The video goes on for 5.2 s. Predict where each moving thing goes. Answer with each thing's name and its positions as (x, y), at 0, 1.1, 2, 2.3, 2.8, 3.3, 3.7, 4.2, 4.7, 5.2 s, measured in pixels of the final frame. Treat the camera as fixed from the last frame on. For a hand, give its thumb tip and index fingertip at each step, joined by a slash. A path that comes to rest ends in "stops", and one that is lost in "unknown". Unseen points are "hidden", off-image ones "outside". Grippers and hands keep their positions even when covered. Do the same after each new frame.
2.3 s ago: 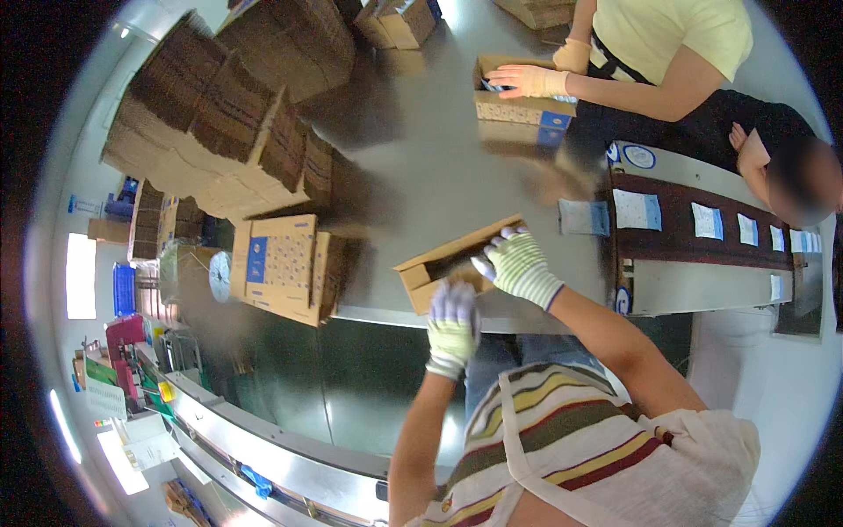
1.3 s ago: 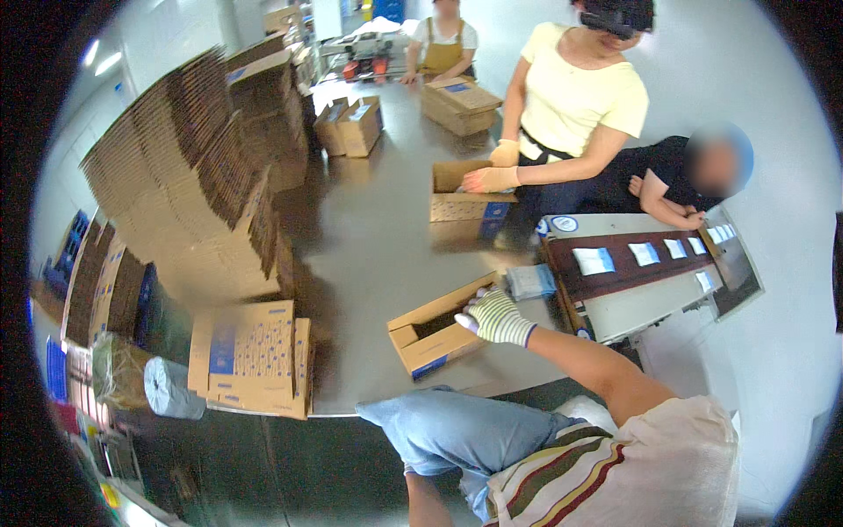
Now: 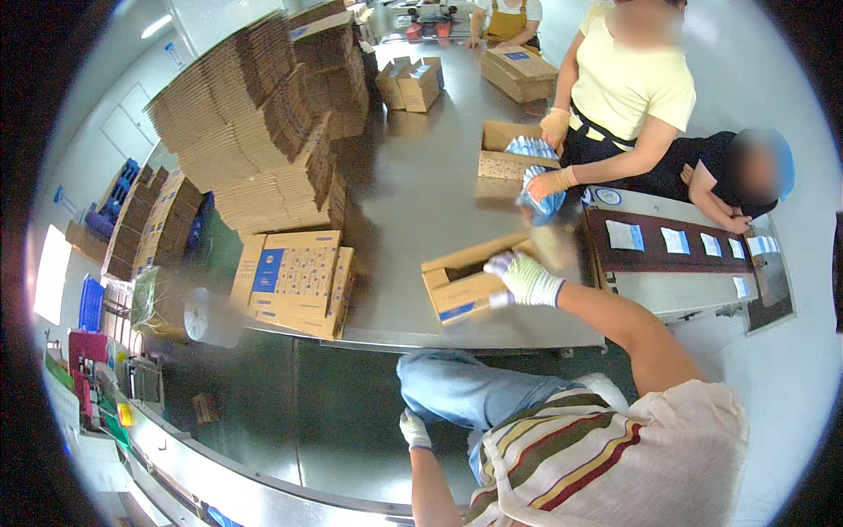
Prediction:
brown carton with blue label: (479, 277) (470, 288) (464, 278) (463, 277) (457, 279) (472, 271) (474, 272) (474, 280) (450, 282) (453, 293)
bunch of white and blue packets: hidden (561, 247) (561, 247) (557, 246) (557, 254) (539, 262) (478, 308) (496, 314) hidden hidden
left hand: (409, 404)/(415, 407) (512, 344)/(503, 309) (497, 328)/(490, 291) (497, 330)/(496, 293) (496, 333)/(493, 298) (502, 326)/(508, 299) (504, 335)/(509, 323) (485, 298)/(483, 295) (487, 335)/(484, 319) (488, 314)/(478, 309)
right hand: (495, 298)/(492, 267) (499, 301)/(495, 307) (522, 287)/(524, 290) (566, 238)/(566, 234) (568, 244)/(557, 234) (540, 262)/(529, 255) (497, 309)/(489, 288) (513, 331)/(503, 284) (500, 338)/(486, 279) (563, 261)/(561, 247)

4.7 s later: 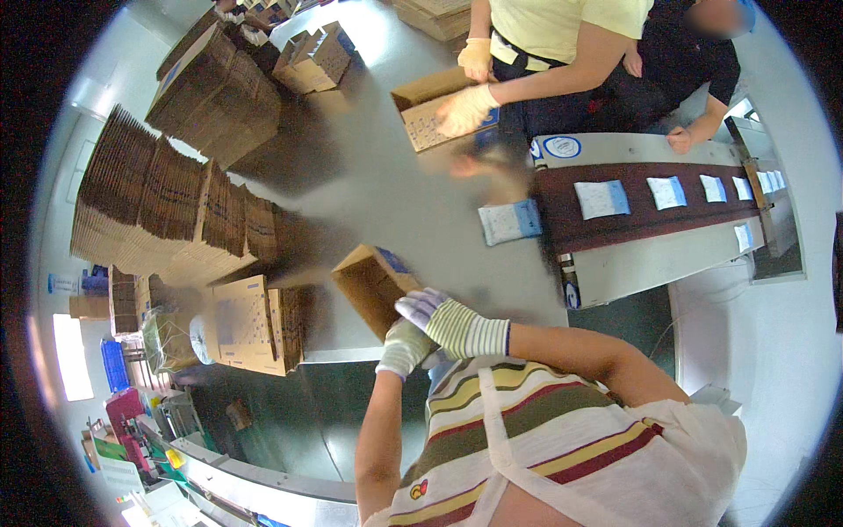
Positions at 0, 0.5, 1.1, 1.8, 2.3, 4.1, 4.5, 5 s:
brown carton with blue label: (382, 292) (390, 300) (395, 294) (396, 291) (396, 284) (397, 312) stops
bunch of white and blue packets: (510, 221) (510, 221) (513, 214) (365, 306) (386, 307) hidden hidden hidden
bunch of white and blue packets: hidden hidden hidden (512, 220) (512, 220) (512, 220) (487, 256) (385, 271)
left hand: (435, 336)/(432, 316) (425, 323)/(417, 316) (432, 320)/(425, 311) (439, 313)/(427, 296) (443, 320)/(435, 320) (428, 323)/(408, 305) (429, 324)/(410, 305) (435, 313)/(409, 290)
right hand: (430, 362)/(400, 306) (509, 244)/(508, 224) (519, 213)/(507, 195) (387, 321)/(369, 294) (406, 289)/(402, 272) (538, 192)/(538, 178) (498, 263)/(497, 244) (396, 294)/(380, 262)

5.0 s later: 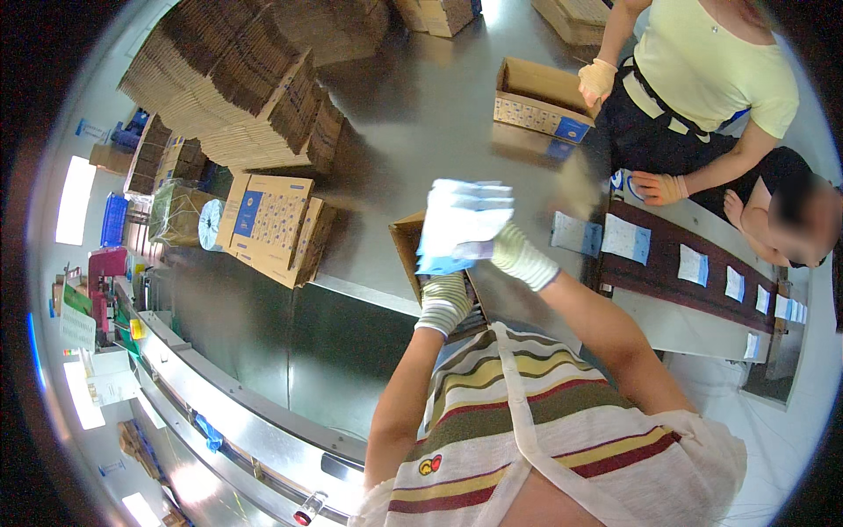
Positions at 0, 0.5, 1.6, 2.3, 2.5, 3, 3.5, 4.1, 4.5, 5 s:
brown carton with blue label: (432, 270) (439, 271) (413, 29) stops
brown carton with blue label: (266, 220) (266, 220) (266, 220) (261, 221) (261, 219) (307, 233) (430, 295) (443, 272) (460, 279) (467, 275)
bunch of white and blue packets: (464, 225) (429, 263) hidden hidden hidden hidden hidden hidden hidden hidden
left hand: (469, 287)/(454, 253) (472, 305)/(465, 276) (361, 162)/(346, 135) (318, 225)/(301, 188) (323, 213)/(314, 186) (307, 312)/(290, 297) (340, 288)/(323, 279) (386, 304)/(367, 263) (410, 305)/(375, 279) (445, 313)/(418, 291)
right hand: (457, 252)/(451, 215) (446, 278)/(432, 219) (533, 292)/(535, 274) (515, 303)/(515, 286) (521, 313)/(524, 295) (507, 255)/(505, 238) (520, 253)/(499, 259) (484, 271)/(494, 243) (471, 289)/(495, 279) (472, 286)/(493, 277)

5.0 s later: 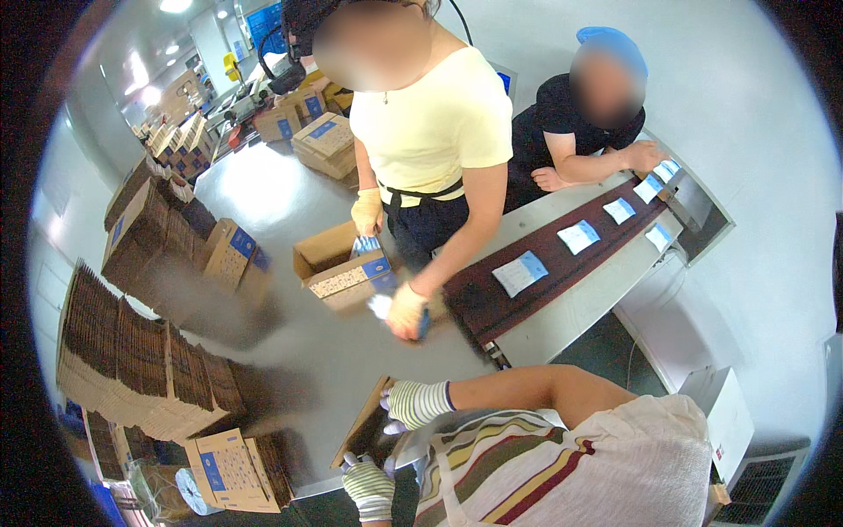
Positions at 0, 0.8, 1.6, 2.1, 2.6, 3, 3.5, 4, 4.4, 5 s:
brown carton with blue label: (375, 428) (382, 432) (363, 411) (386, 435) (371, 425) (368, 414) (343, 413) (350, 413) (349, 415) (357, 422)
left hand: (392, 460)/(362, 460) (407, 439)/(371, 419) (387, 442)/(387, 428) (360, 487)/(329, 482) (393, 480)/(387, 467) (408, 460)/(401, 458) (391, 461)/(382, 452) (410, 441)/(399, 438) (404, 443)/(397, 437) (414, 451)/(402, 451)
right hand: (389, 431)/(402, 412) (385, 421)/(384, 412) (383, 422)/(367, 393) (388, 447)/(382, 441) (378, 431)/(373, 428) (382, 460)/(361, 442) (370, 460)/(348, 442) (378, 456)/(372, 444) (382, 456)/(368, 451) (449, 333)/(449, 325)

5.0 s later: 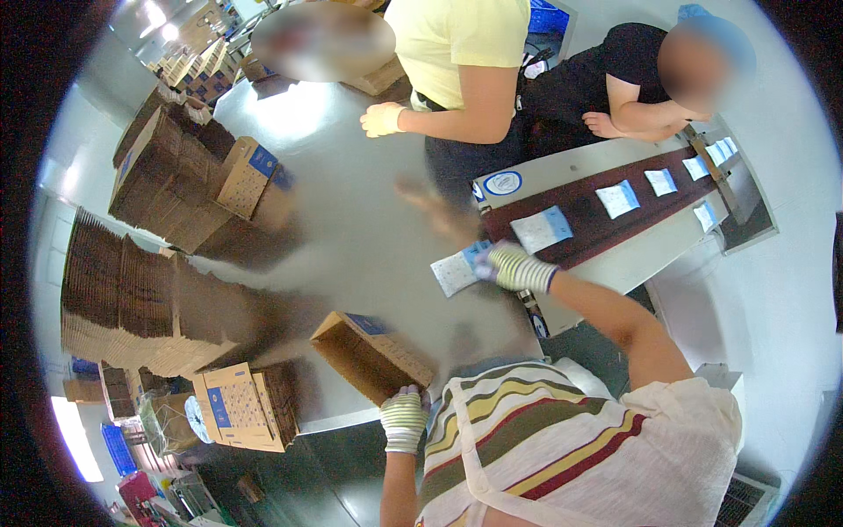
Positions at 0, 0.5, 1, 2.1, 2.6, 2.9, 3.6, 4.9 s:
bunch of white and blue packets: (462, 269) (462, 269) (461, 284) (381, 382) (416, 378) (422, 393) hidden hidden
bunch of white and blue packets: hidden hidden hidden (465, 270) (465, 270) (465, 270) (465, 270) (359, 371)
left hand: (427, 396)/(414, 394) (427, 396)/(414, 395) (424, 391)/(415, 393) (424, 403)/(414, 385) (395, 345)/(392, 349) (416, 373)/(416, 370) (421, 377)/(410, 367) (431, 371)/(417, 358)
right hand: (483, 273)/(483, 263) (568, 226)/(561, 214) (473, 294)/(454, 270) (408, 383)/(394, 355) (438, 395)/(397, 359) (430, 401)/(392, 361) (537, 226)/(520, 207) (381, 368)/(360, 343)

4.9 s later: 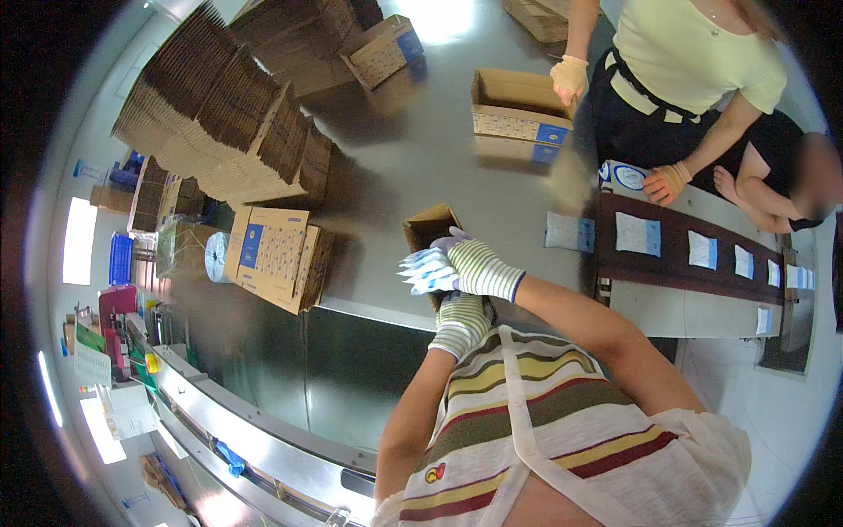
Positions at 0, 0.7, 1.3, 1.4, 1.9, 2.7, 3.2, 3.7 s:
brown carton with blue label: (445, 261) (443, 274) (447, 280) (448, 281) (446, 285) (449, 278) (458, 289) (455, 283)
bunch of white and blue packets: (429, 270) (454, 302) hidden hidden hidden hidden hidden hidden
bunch of white and blue packets: (570, 232) (570, 232) (570, 232) (570, 232) (570, 232) (493, 258) (445, 254) (448, 257)
left hand: (488, 306)/(479, 288) (462, 263)/(453, 258) (461, 299)/(454, 284) (461, 299)/(454, 280) (461, 307)/(455, 284) (473, 292)/(465, 277) (475, 281)/(472, 264) (483, 305)/(475, 282)
right hand: (443, 280)/(435, 247) (478, 311)/(486, 257) (491, 299)/(497, 269) (527, 275)/(534, 252) (631, 245)/(625, 225) (503, 272)/(504, 237) (457, 271)/(448, 239) (465, 272)/(457, 232)

